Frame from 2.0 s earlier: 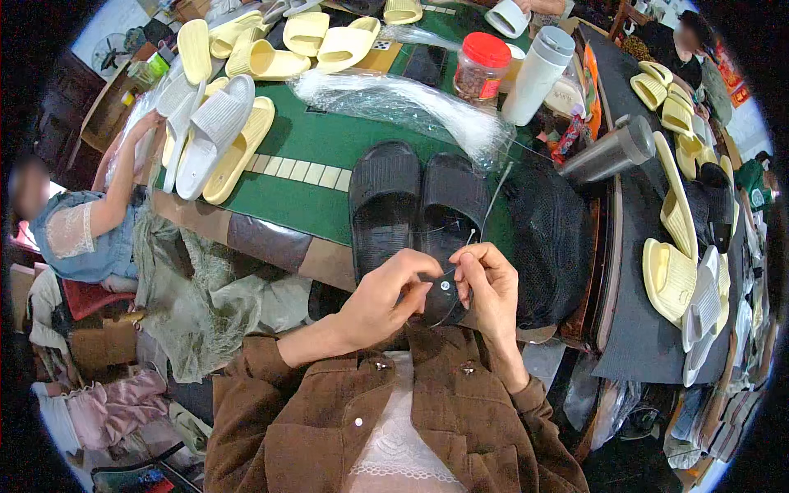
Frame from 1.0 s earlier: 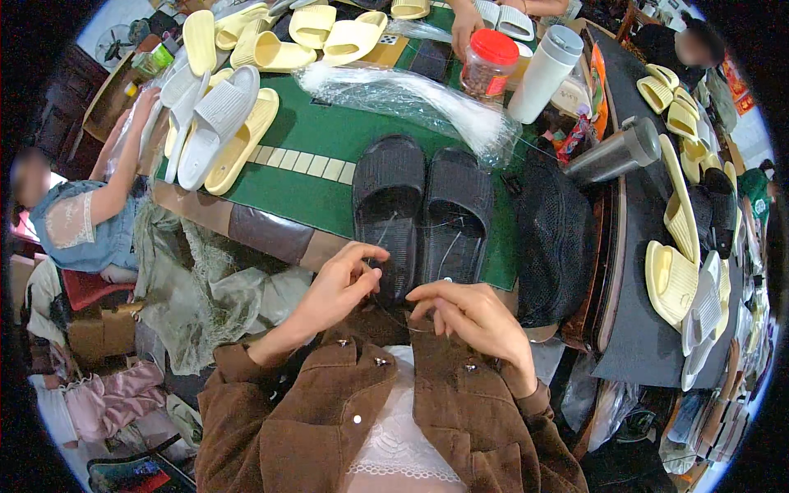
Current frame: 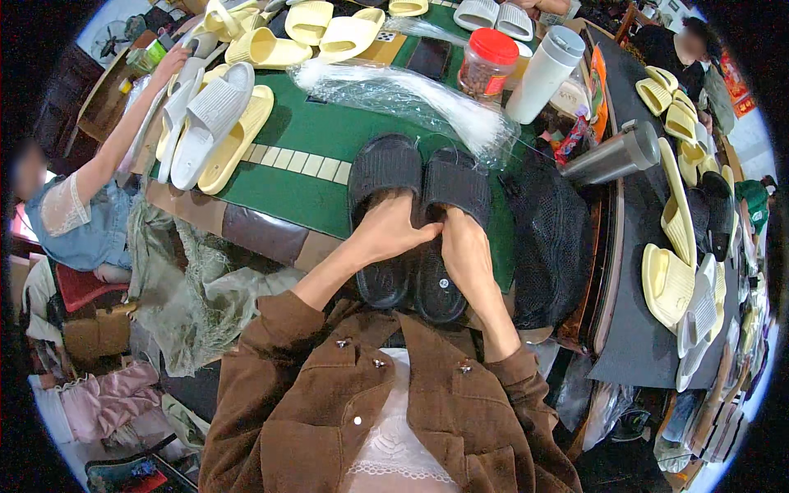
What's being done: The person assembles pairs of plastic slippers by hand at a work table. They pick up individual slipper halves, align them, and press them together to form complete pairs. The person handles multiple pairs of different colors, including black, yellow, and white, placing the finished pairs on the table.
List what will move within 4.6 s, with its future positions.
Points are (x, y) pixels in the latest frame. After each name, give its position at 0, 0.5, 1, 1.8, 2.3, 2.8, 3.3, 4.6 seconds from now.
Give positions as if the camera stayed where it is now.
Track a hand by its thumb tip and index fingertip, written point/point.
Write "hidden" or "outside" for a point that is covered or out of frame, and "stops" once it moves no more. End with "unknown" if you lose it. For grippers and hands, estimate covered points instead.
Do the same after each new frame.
black slipper: (385, 217) (384, 218) (384, 218) (383, 228) (384, 226) (384, 227) (386, 218) (319, 176)
black slipper with size sticker: (451, 229) (450, 229) (450, 227) (450, 251) (447, 249) (448, 249) (449, 248) (373, 215)
left hand: (437, 225)/(412, 193) (433, 230)/(409, 197) (427, 217)/(406, 198) (429, 238)/(411, 219) (430, 236)/(411, 216) (432, 234)/(410, 217) (431, 248)/(402, 211) (354, 192)/(344, 172)
right hand: (447, 221)/(445, 213) (429, 220)/(431, 215) (425, 240)/(434, 211) (437, 170)/(448, 180) (425, 149)/(427, 148) (413, 156)/(417, 156) (519, 167)/(509, 168) (696, 264)/(693, 260)

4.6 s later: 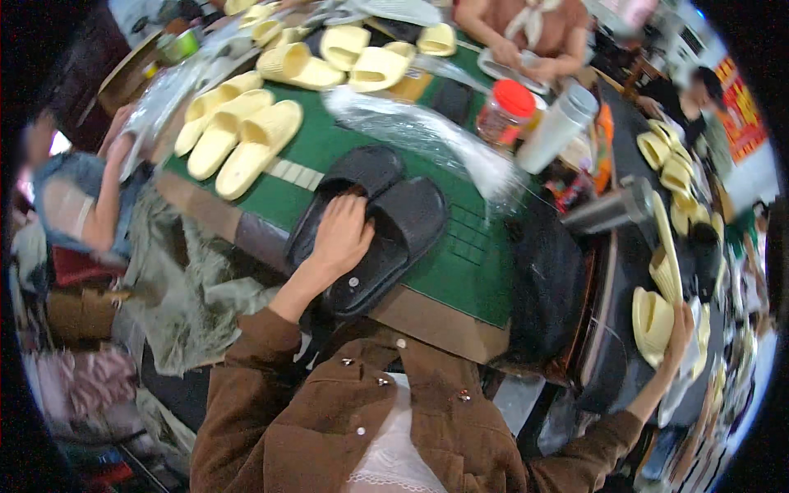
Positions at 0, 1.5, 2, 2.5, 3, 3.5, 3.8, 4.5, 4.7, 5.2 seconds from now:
black slipper: (343, 201) (203, 126) stops
black slipper with size sticker: (387, 244) (244, 134) stops
yellow slipper: (652, 325) (654, 313) (710, 332) (610, 416) (507, 317) (542, 239) (560, 251) (460, 239) stops
yellow slipper with size sticker: (666, 255) (666, 255) (700, 285) (601, 289) (478, 234) (408, 183) (406, 181) (381, 210) (361, 209) (369, 219)
thin clear plastic tie: hidden hidden (607, 369) hidden hidden hidden (466, 261) (433, 251) (424, 249) (404, 243)
left hand: (368, 220)/(362, 200) (277, 157)/(279, 134) (319, 172)/(333, 153) (465, 352)/(479, 232) (434, 275)/(449, 206) (356, 215)/(384, 160) (375, 222)/(384, 182) (372, 202)/(370, 182) (351, 201)/(342, 168) (352, 213)/(356, 170)
right hand: (681, 304)/(678, 300) (673, 312)/(667, 314) (720, 351)/(720, 335) (658, 414)/(655, 377) (543, 328)/(540, 306) (502, 283)/(513, 273) (516, 267)/(531, 266) (449, 295)/(445, 276) (508, 269)/(516, 257) (475, 280)/(496, 275)

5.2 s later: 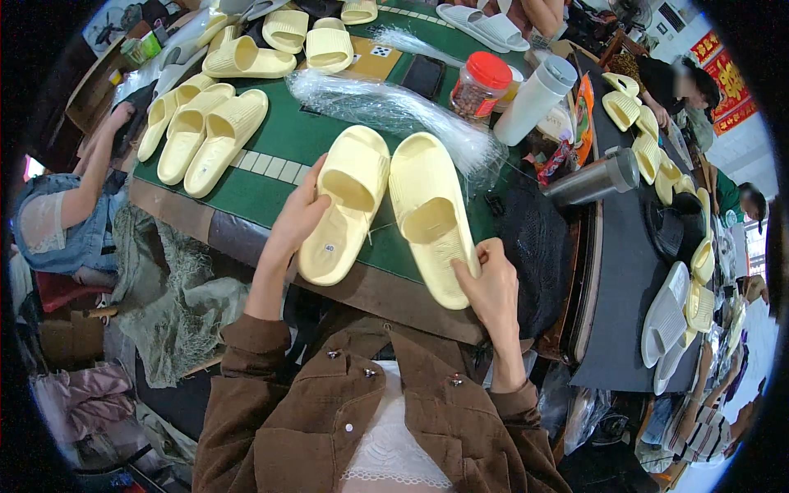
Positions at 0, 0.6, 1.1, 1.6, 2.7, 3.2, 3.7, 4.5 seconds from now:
yellow slipper: (434, 219) (440, 235) (430, 216) (384, 154) (376, 221) stops
yellow slipper with size sticker: (344, 205) (376, 229) (376, 229) (376, 229) (436, 245) stops
thin clear plastic tie: (382, 227) hidden hidden hidden hidden (469, 253) (464, 250) (493, 334)
left hand: (325, 200)/(327, 155) (341, 189)/(343, 144) (383, 226)/(409, 196) (384, 227)/(364, 157) (339, 224)/(339, 189) (345, 223)/(349, 172) (397, 248)/(420, 204) (375, 290)/(392, 285)
right hand: (459, 261)/(481, 254) (428, 277)/(465, 225) (435, 262)/(474, 224) (405, 241)/(420, 184) (462, 245)/(479, 209) (487, 245)/(523, 209) (519, 250)/(520, 220) (555, 264)/(565, 243)

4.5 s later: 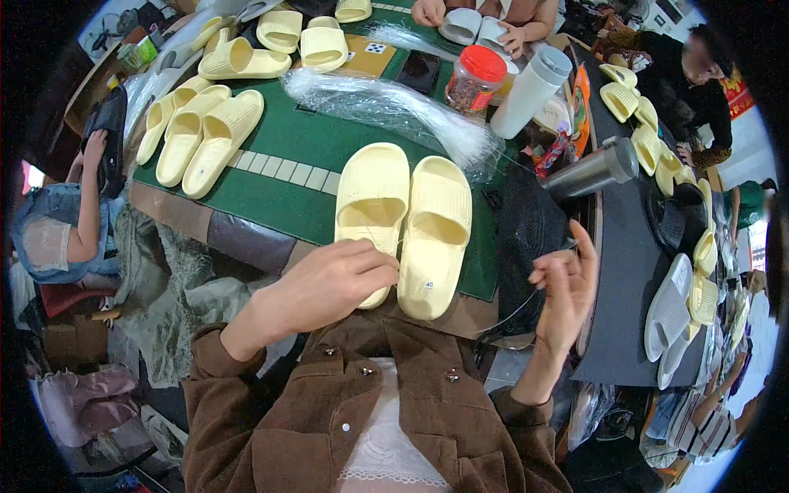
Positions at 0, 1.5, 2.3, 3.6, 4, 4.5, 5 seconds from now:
yellow slipper: (371, 222) (370, 223) (369, 231) (365, 239) stops
thin clear plastic tie: (491, 328) hidden (394, 177) (405, 189) (413, 194) (407, 197) (407, 201)
left hand: (371, 285)/(387, 279) (411, 227)/(393, 213) (415, 237)/(391, 230) (403, 166)/(406, 157) (420, 170)/(420, 168) stops
right hand: (553, 256)/(563, 234) (403, 222)/(415, 221) (428, 175)/(428, 170) (414, 162)/(413, 164) (443, 156)/(441, 150) (430, 164)/(422, 160) (425, 167)/(418, 159)

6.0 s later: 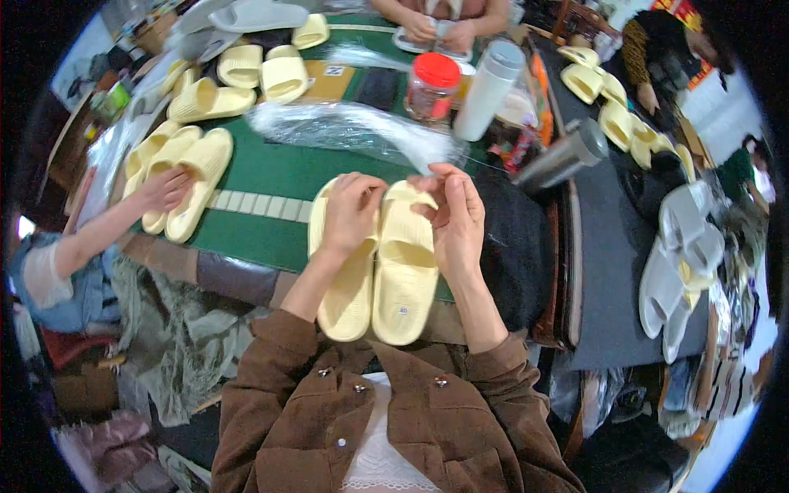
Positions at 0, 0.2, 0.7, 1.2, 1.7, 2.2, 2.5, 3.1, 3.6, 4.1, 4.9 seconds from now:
yellow slipper: (345, 261) (346, 258) (355, 261) (355, 262) (356, 262) (366, 259) (351, 251) (340, 256) (202, 210) (160, 185) (160, 187)
yellow slipper with size sticker: (406, 263) (406, 263) (406, 263) (406, 263) (406, 263) (406, 263) (406, 263) (407, 261) (253, 206) (198, 188) (192, 193)
white slipper: (660, 287) (660, 287) (660, 290) (629, 292) (636, 305) (636, 295) (636, 295) (610, 284) (610, 282) (588, 297) (348, 242)
white slipper with size sticker: (677, 320) (677, 320) (677, 320) (672, 303) (665, 304) (662, 303) (661, 296) (636, 334) (633, 331) (610, 344) (410, 205)
left hand: (377, 191)/(381, 185) (375, 191)/(379, 187) (374, 188)/(377, 185) (369, 187)/(374, 186) (369, 188)/(373, 187) (362, 225)/(369, 220) (366, 282)/(377, 244) (382, 287)/(382, 257) (227, 215)/(225, 205) (184, 197)/(179, 187) (275, 204)/(277, 186)
right hand: (456, 177)/(429, 166) (560, 232)/(524, 224) (652, 308)/(685, 295) (642, 335)/(655, 309) (641, 351)/(664, 321) (649, 339)/(661, 320) (669, 306)/(676, 297) (646, 297)/(651, 285) (636, 307)/(641, 303) (625, 320)/(624, 317) (403, 253)/(399, 214)

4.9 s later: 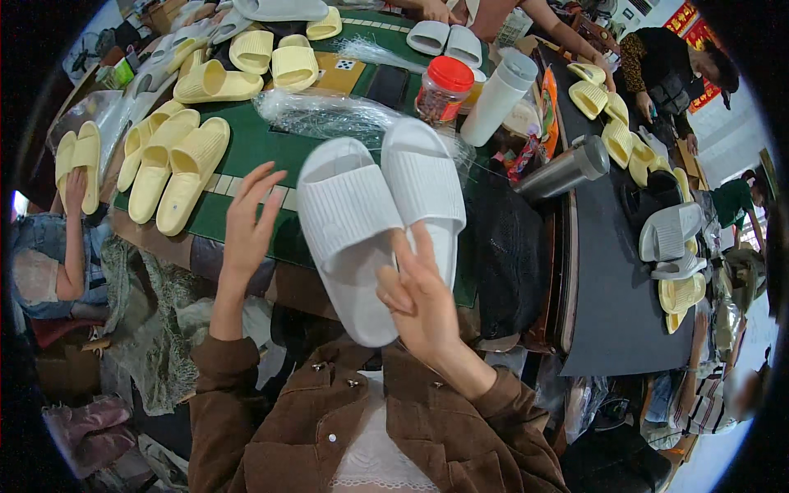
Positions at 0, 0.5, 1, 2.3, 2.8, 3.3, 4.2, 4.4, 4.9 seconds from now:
white slipper: (351, 237) (348, 252) (331, 243) (341, 252) stops
white slipper with size sticker: (425, 203) (406, 251) stops
thin clear plastic tie: hidden hidden hidden hidden hidden (455, 165) (473, 282) (479, 295) (412, 348)
left hand: (278, 193)/(281, 175) (367, 238)/(361, 194) (365, 226)/(368, 187) (384, 238)/(382, 204) (381, 239)/(380, 207) (382, 239)/(381, 208) (389, 281)/(395, 275) (358, 294)/(364, 285) (337, 314)/(341, 303)
right hand: (410, 251)/(404, 212) (452, 256)/(459, 221) (441, 256)/(439, 225) (445, 186)/(441, 177) (454, 163)/(442, 155) (456, 174)/(455, 158) (550, 262)/(534, 232) (571, 261)/(556, 239) (448, 277)/(447, 258)

